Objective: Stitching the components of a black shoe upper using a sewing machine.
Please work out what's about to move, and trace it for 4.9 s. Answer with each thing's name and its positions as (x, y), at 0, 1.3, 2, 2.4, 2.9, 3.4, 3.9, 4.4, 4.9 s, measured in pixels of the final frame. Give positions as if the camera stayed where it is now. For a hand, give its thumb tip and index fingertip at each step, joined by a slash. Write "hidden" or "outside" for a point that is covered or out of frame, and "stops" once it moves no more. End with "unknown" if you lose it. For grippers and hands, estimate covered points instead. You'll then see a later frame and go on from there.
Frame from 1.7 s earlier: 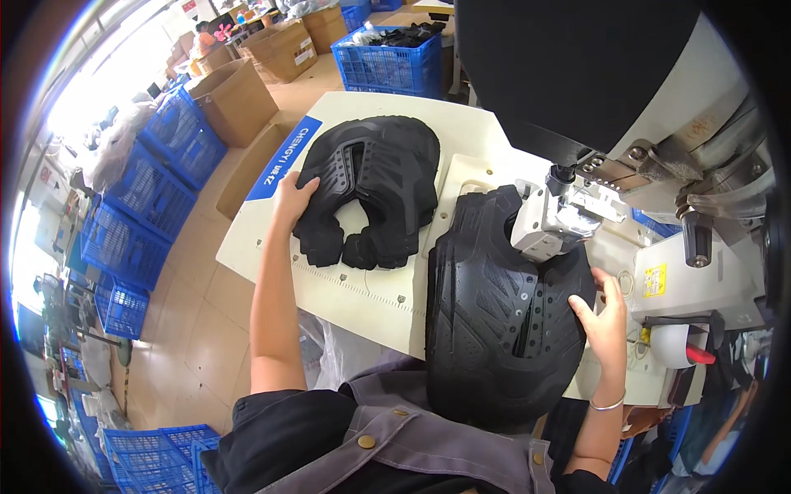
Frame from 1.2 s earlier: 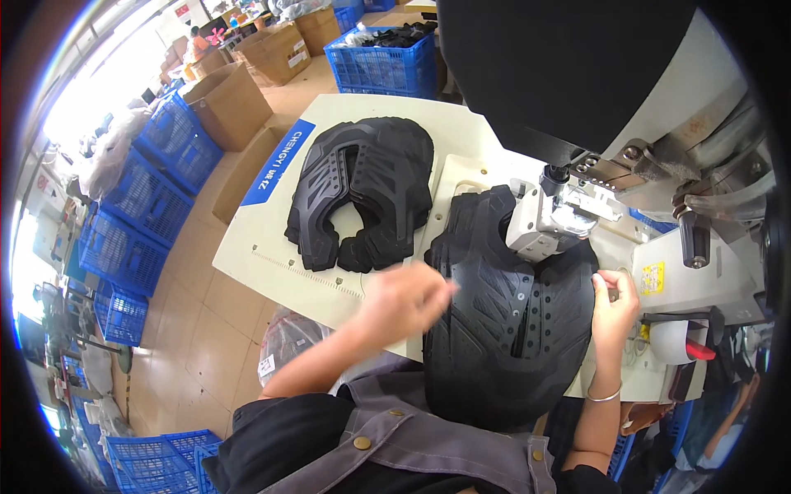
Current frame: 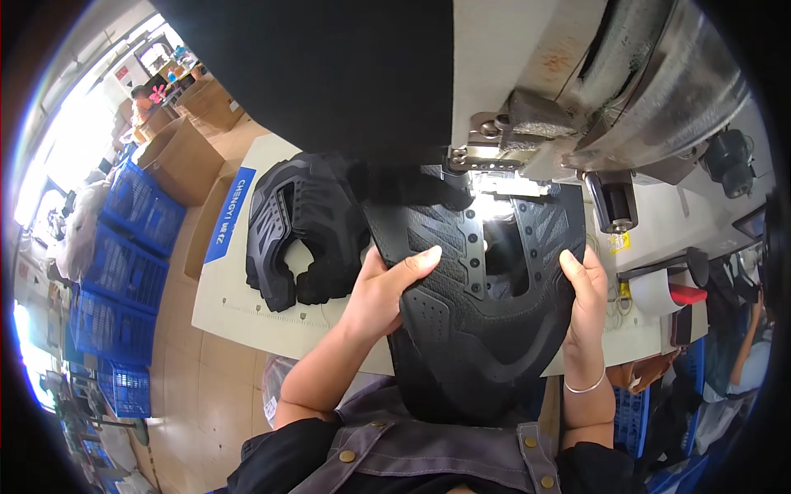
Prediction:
black shoe upper: (476, 284) (486, 266) (487, 245) (488, 230) (490, 233) (479, 239) (470, 243) (478, 242) (477, 236)
left hand: (430, 253)/(453, 232) (439, 255)/(436, 224) (435, 213)/(440, 188) (436, 190)/(440, 169) (409, 185)/(425, 181) (450, 289)/(465, 268) (464, 261)/(467, 240) (451, 243)/(456, 227) (450, 230)/(449, 211)
right hand: (566, 254)/(556, 236) (566, 256)/(569, 229) (564, 226)/(565, 208) (561, 210)/(564, 188) (544, 246)/(543, 230) (525, 274)/(517, 282) (574, 238)/(575, 216) (572, 215)/(567, 201) (570, 208)/(563, 196)

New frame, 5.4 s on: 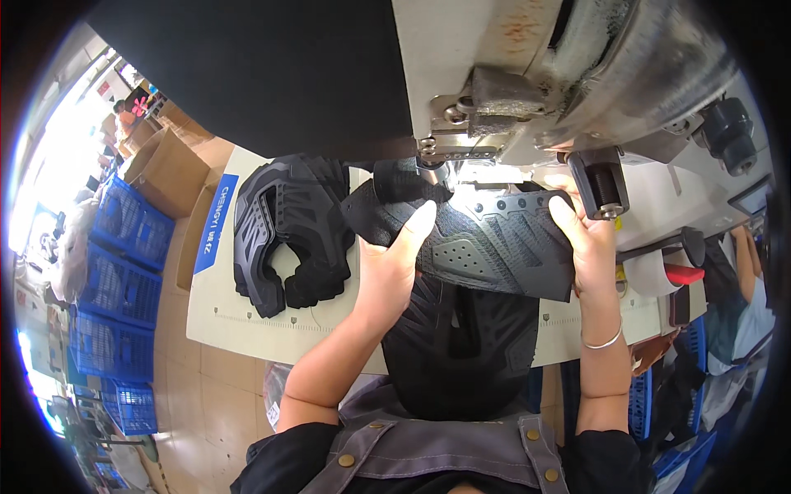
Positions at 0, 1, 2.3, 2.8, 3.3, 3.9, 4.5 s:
black shoe upper: (462, 225) (444, 247) (444, 222) (432, 195) (439, 192) (577, 223) (552, 213)
left hand: (427, 208)/(423, 183) (452, 287)/(464, 281) (404, 216)/(401, 210) (398, 171)/(397, 172) (390, 171)/(378, 164) (410, 158)/(408, 151) (380, 119)/(381, 107)
right hand: (555, 203)/(551, 184) (524, 280)/(532, 249) (571, 222)/(564, 205) (561, 184)/(556, 176) (567, 191)/(565, 180) (603, 229)/(604, 216) (579, 183)/(578, 175)

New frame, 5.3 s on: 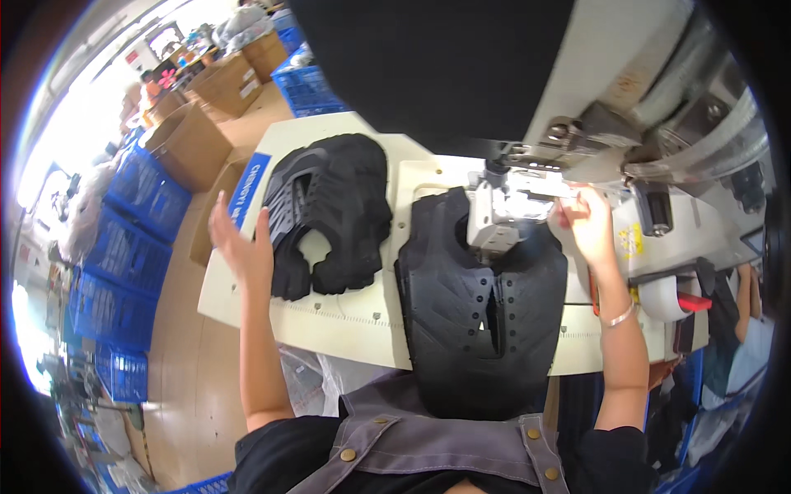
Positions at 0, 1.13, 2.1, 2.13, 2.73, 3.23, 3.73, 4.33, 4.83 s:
black shoe upper: (478, 309) (484, 319) (498, 311) (498, 310) (506, 287) (509, 280) (510, 278) (511, 258) (517, 232)
left hand: (255, 219)/(226, 203) outside (462, 281)/(487, 262) (461, 281)/(483, 259) (475, 260)/(500, 246) (476, 259)/(500, 249) (469, 269)/(466, 245) (471, 242)/(470, 218) (475, 202)/(475, 174)
right hand: (563, 205)/(560, 196) (558, 313)/(554, 282) (591, 245)/(579, 222) (590, 244)/(579, 220) (598, 251)/(589, 224) (591, 280)/(605, 244) (592, 275)/(606, 238) (595, 246)/(600, 213) (594, 213)/(595, 184)

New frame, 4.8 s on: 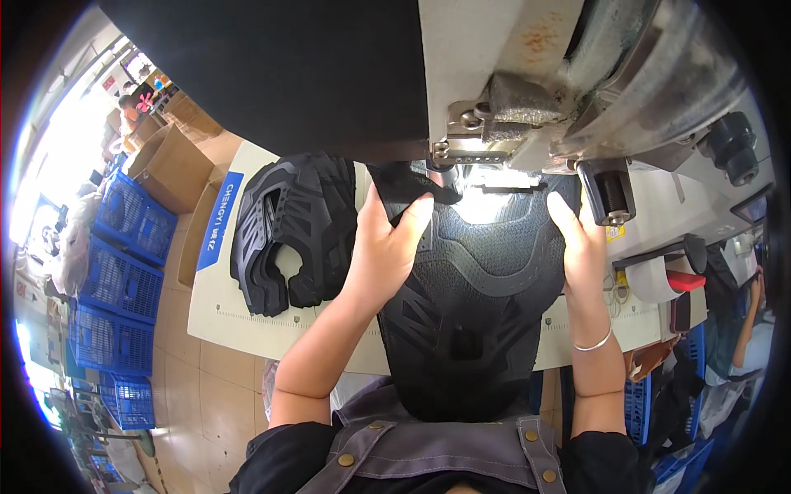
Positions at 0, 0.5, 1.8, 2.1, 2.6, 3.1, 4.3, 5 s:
black shoe upper: (476, 228) (479, 227) (467, 241) (467, 235) (469, 231) (464, 232) (465, 248) (457, 231)
left hand: (427, 203)/(425, 175) (411, 182)/(420, 169) (441, 231)/(445, 219) (442, 227)/(443, 210) (436, 218)/(434, 195) (430, 198)/(432, 179) (437, 269)/(449, 267) (408, 226)/(411, 223)
right hand: (558, 199)/(558, 169) (547, 235)/(549, 207) (567, 209)/(559, 196) (565, 202)/(557, 185) (560, 203)/(555, 190) (558, 211)/(555, 198) (586, 234)/(579, 216) (581, 257)/(577, 232)

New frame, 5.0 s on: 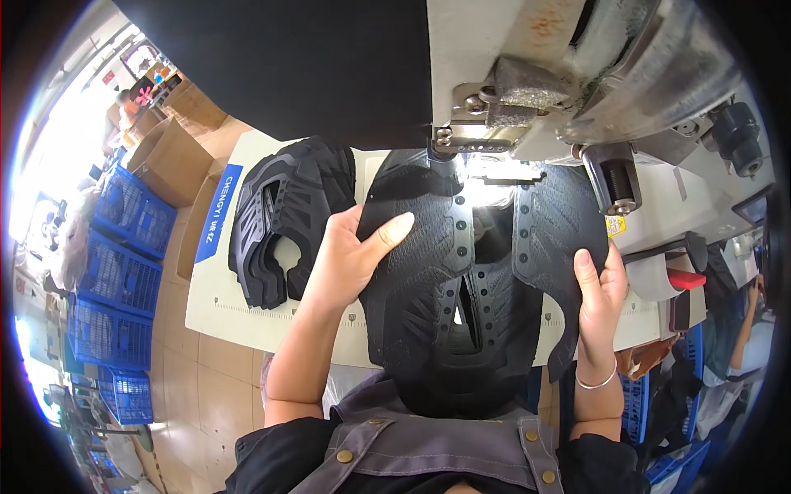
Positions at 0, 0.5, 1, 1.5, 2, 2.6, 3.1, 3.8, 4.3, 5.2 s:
black shoe upper: (460, 225) (446, 196) (414, 197) (300, 214) stops
black shoe upper: (460, 321) (460, 321) (460, 321) (460, 321) (460, 321) (469, 317) (477, 302) (476, 279) (473, 275) (478, 251)
left hand: (410, 219)/(413, 216) (405, 161)/(406, 169) (383, 137)/(384, 135) (245, 224)/(241, 221) (393, 277)/(375, 240) (402, 366)/(388, 377) (429, 285)/(446, 274) (421, 261)/(437, 232) (424, 258)/(433, 238) (423, 219)/(430, 206)
right hand: (583, 253)/(579, 229) (573, 200)/(566, 193) (547, 162)/(544, 165) (529, 235)/(532, 212) (528, 259)/(537, 238) (540, 322)/(537, 293) (569, 271)/(564, 235) (570, 253)/(567, 218) (562, 257)/(562, 215) (565, 220)/(563, 198)

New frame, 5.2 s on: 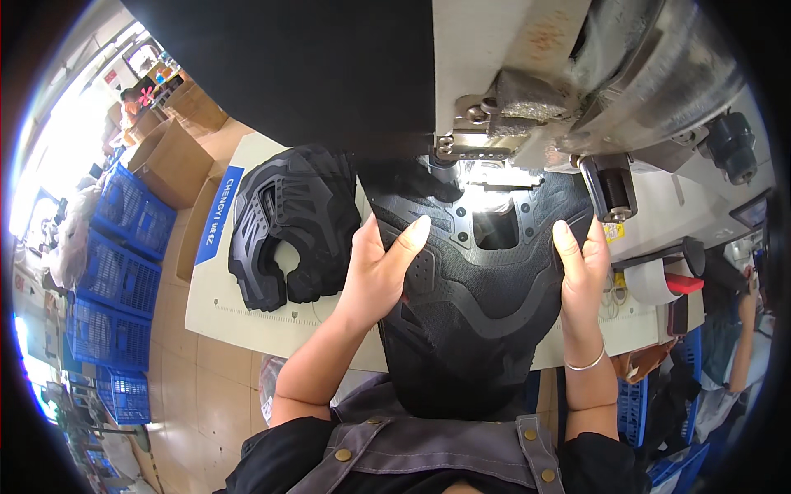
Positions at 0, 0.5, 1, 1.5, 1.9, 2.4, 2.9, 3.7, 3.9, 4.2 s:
black shoe upper: (476, 254) (477, 230) (474, 221) (474, 235) (470, 234) (475, 236) (472, 232) (465, 243) (459, 250) (452, 252)
left hand: (422, 223)/(429, 210) (420, 186)/(430, 175) (414, 164)/(423, 157) (418, 291)/(432, 310) (476, 266)/(488, 275) (454, 246)/(467, 236) (448, 234)/(453, 223) (431, 215)/(446, 224) (468, 270)/(480, 272) (447, 279)/(459, 274)
right hand: (562, 224)/(560, 203) (557, 189)/(552, 172) (553, 201)/(551, 180) (547, 239)/(546, 225) (530, 280)/(520, 276) (562, 212)/(553, 200) (570, 202)/(564, 185) (561, 245)/(559, 227) (540, 280)/(546, 255) (561, 211)/(571, 185)

